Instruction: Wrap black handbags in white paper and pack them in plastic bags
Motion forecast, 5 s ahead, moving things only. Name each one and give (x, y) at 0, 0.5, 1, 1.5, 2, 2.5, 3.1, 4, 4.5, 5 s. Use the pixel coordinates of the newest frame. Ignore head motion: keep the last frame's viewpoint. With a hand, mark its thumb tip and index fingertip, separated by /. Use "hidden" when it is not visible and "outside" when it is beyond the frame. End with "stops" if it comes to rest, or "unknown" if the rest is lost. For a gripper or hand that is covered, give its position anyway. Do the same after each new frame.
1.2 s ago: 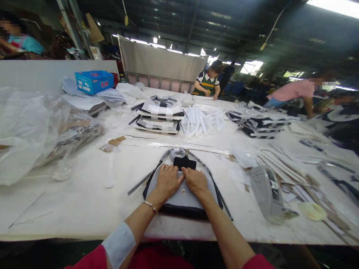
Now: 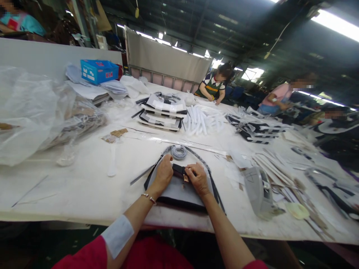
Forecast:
left hand: (167, 163)/(172, 159) (179, 169)/(180, 169) (178, 170)/(180, 170) (182, 176)/(183, 177) (179, 186)/(182, 185) (184, 183)/(180, 193) (183, 186)/(180, 192) (182, 186)/(180, 190) (182, 187)/(180, 190) (183, 184)/(181, 189)
right hand: (187, 169)/(188, 175) (182, 177)/(181, 176) (184, 184)/(179, 183) (185, 191)/(182, 184) (186, 192)/(184, 185) (189, 192)/(184, 188) (189, 193)/(183, 193) (186, 187)/(188, 192) (185, 189)/(190, 194) (186, 189)/(186, 192)

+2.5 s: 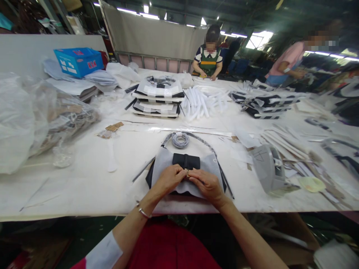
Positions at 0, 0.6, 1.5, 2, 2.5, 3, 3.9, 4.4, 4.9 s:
right hand: (192, 178)/(186, 175) (192, 180)/(186, 180) (189, 174)/(191, 179) (189, 175)/(194, 181) (189, 177)/(190, 179) stops

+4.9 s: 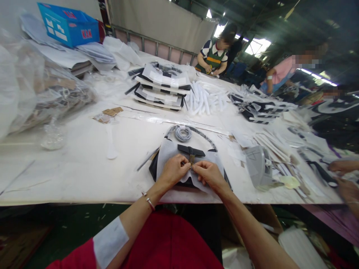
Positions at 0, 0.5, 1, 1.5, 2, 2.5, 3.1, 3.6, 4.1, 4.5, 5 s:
white wrapping paper sheet: (189, 167) (189, 168) (189, 167) (188, 166) (188, 165) (188, 164) (188, 166) (188, 166) (194, 162) stops
left hand: (189, 164)/(188, 167) (188, 166)/(187, 168) (189, 164)/(187, 168) (190, 163)/(187, 166) (189, 163)/(186, 165) (188, 154)/(191, 160) (189, 161)/(189, 164) (188, 160)/(190, 163) (187, 161)/(189, 162) (187, 160)/(188, 162) (187, 157)/(189, 161)
right hand: (193, 167)/(195, 171) (193, 167)/(197, 169) (197, 165)/(197, 168) (195, 165)/(194, 169) (193, 166)/(194, 171) (195, 164)/(193, 166) (192, 166)/(191, 168) (191, 165)/(187, 162) (199, 141)/(202, 137) (185, 139)/(186, 132) (190, 136)/(189, 132)

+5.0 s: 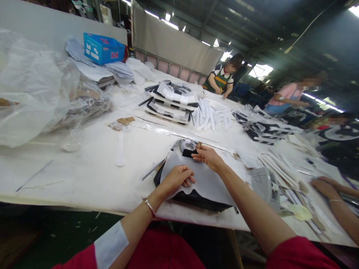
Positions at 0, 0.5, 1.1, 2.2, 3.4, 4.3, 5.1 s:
left hand: (193, 172)/(193, 176) (195, 170)/(193, 176) (195, 178)/(193, 174) (192, 172)/(191, 173) (189, 170)/(187, 173) (193, 173)/(194, 171) (192, 172)/(193, 174)
right hand: (196, 150)/(195, 147) (197, 174)/(189, 168) (197, 172)/(196, 176) (198, 168)/(195, 170) (193, 168)/(196, 170) (196, 172)/(197, 174) (197, 177)/(189, 175)

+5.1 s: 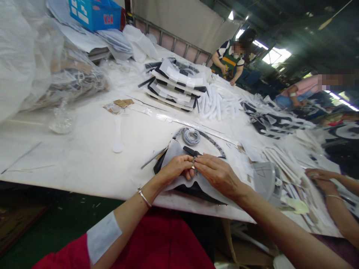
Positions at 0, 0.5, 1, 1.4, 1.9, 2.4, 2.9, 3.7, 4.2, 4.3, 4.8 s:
left hand: (196, 164)/(197, 166) (195, 165)/(196, 166) (193, 162)/(193, 166) (194, 156)/(193, 160) (193, 168)/(194, 163) (193, 167)/(192, 166) (192, 169)/(188, 159) (195, 166)/(191, 160) (194, 169)/(193, 155) (193, 170)/(194, 156) (190, 168)/(195, 155)
right hand: (201, 169)/(192, 167) (198, 171)/(194, 172) (196, 168)/(195, 170) (198, 162)/(196, 166) (198, 163)/(195, 166) (197, 161)/(195, 162) (194, 166)/(189, 166) (196, 162)/(193, 163) (195, 170)/(191, 166) (195, 170)/(192, 166) (195, 174)/(192, 171)

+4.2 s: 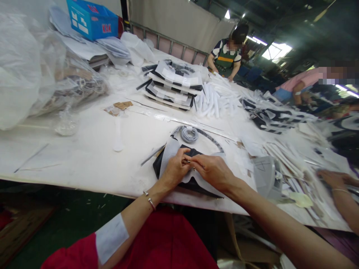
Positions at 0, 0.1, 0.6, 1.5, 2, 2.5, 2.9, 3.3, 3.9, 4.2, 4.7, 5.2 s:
left hand: (191, 164)/(190, 151) (190, 165)/(191, 152) (188, 164)/(192, 151) (189, 165)/(194, 151) (191, 169)/(193, 151) (194, 168)/(194, 156) (194, 165)/(193, 162) (192, 166)/(193, 163) (195, 169)/(197, 156) stops
right hand: (192, 164)/(188, 161) (192, 165)/(189, 162) (192, 168)/(189, 166) (191, 168)/(189, 167) (193, 165)/(195, 168) (193, 165)/(194, 168) (194, 162)/(195, 166) (194, 162)/(199, 166) (193, 162)/(196, 166) (193, 162)/(197, 167) (195, 164)/(197, 169) (197, 161)/(198, 166)

